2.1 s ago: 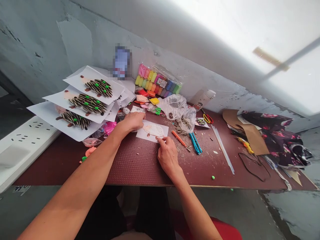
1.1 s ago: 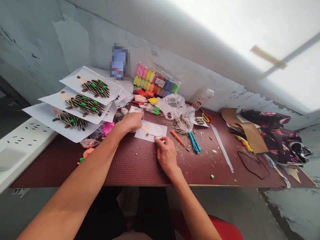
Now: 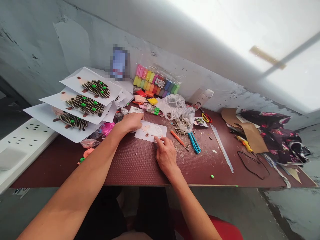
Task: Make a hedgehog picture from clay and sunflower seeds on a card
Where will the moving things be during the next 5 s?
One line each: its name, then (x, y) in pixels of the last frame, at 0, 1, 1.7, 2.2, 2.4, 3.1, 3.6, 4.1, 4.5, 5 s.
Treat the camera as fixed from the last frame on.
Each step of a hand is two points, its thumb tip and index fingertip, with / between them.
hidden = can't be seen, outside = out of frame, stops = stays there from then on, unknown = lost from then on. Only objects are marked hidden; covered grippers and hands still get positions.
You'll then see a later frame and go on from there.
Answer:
right hand: (160, 146)/(153, 138) (162, 146)/(154, 137) (161, 146)/(153, 138) (160, 145)/(153, 137) (163, 147)/(155, 137) (152, 144)/(147, 137) (150, 144)/(145, 135) (150, 143)/(145, 138) (149, 142)/(145, 135) (151, 142)/(146, 134)

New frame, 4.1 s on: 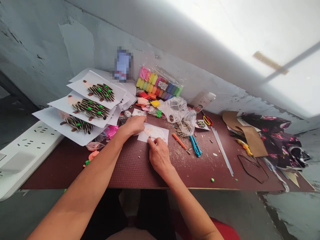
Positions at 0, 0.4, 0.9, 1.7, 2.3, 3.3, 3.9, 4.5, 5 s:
right hand: (152, 146)/(147, 140) (152, 145)/(147, 138) (154, 145)/(148, 137) (154, 146)/(149, 139) (154, 145)/(148, 137) (152, 147)/(148, 138) (166, 148)/(159, 142) (154, 145)/(150, 139) (152, 145)/(150, 139)

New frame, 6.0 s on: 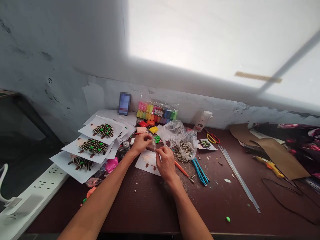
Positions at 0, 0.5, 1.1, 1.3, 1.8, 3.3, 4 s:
black clay in clear wrapper: hidden hidden (122, 146) (122, 146) (137, 140) (142, 143) (143, 145)
brown clay in clear wrapper: (153, 145) (155, 146) (146, 141) stops
left hand: (151, 140)/(152, 140) (134, 140)/(139, 139) (130, 155)/(137, 150) (130, 154)/(137, 151) (136, 139)/(139, 136) (148, 145)/(146, 141) (149, 145)/(147, 143)
right hand: (157, 152)/(153, 151) (156, 153)/(153, 152) (153, 151)/(152, 147) (156, 150)/(157, 149) (147, 147)/(144, 144) (148, 147)/(148, 149) (151, 144)/(153, 148)

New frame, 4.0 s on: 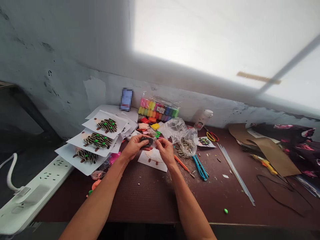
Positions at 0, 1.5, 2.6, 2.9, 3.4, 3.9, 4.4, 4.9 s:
black clay in clear wrapper: (147, 141) (145, 142) (137, 139) (138, 138) (138, 140) (131, 146) stops
small dark clay piece: hidden hidden (157, 139) (165, 150) (166, 157) stops
left hand: (153, 141)/(150, 138) (154, 143)/(149, 142) (140, 140)/(141, 138) (137, 141)/(138, 138) (137, 141)/(137, 138) (142, 141)/(146, 140) (144, 146)/(147, 148) (146, 147)/(151, 148)
right hand: (155, 140)/(156, 144) (152, 144)/(150, 146) (157, 141)/(155, 142) (164, 150)/(165, 151) (167, 157)/(166, 159) (168, 161)/(165, 160) (168, 163)/(165, 162) (167, 160)/(164, 159)

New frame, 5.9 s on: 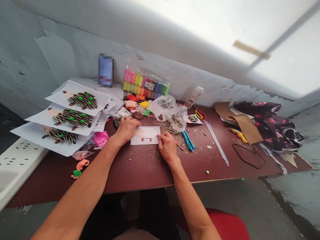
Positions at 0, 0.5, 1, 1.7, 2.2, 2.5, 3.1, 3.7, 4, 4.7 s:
left hand: (135, 126)/(140, 127) (135, 126)/(141, 128) (135, 127)/(140, 128) (134, 126)/(140, 127) (133, 125)/(139, 126) (129, 121)/(134, 121) (134, 123)/(138, 124) (134, 127)/(138, 129) stops
right hand: (160, 139)/(155, 136) (161, 139)/(156, 139) (161, 140)/(156, 137) (162, 139)/(156, 138) (163, 139)/(157, 135) (162, 139)/(156, 135) (157, 131)/(155, 134) (156, 117)/(154, 117) (155, 117)/(155, 116) (152, 125)/(149, 125)

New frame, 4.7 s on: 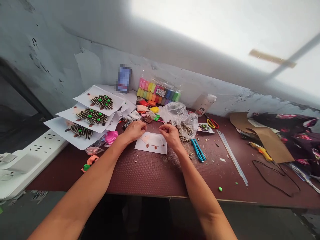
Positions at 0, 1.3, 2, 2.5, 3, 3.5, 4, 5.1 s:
black clay in clear wrapper: (128, 122) (148, 126) (148, 129) (151, 129) (150, 130) (149, 131) (147, 130) (144, 121)
left hand: (142, 130)/(145, 132) (151, 122)/(152, 119) (152, 126)/(152, 123) (154, 130)/(155, 125) (154, 130)/(155, 127) (156, 129)/(154, 128) (155, 129)/(154, 126) (149, 124)/(147, 121)
right hand: (160, 130)/(157, 130) (157, 126)/(155, 129) (156, 127)/(155, 131) (157, 129)/(158, 130) (156, 130)/(157, 130) (153, 131)/(153, 130) (153, 131)/(150, 130) (160, 127)/(158, 125)

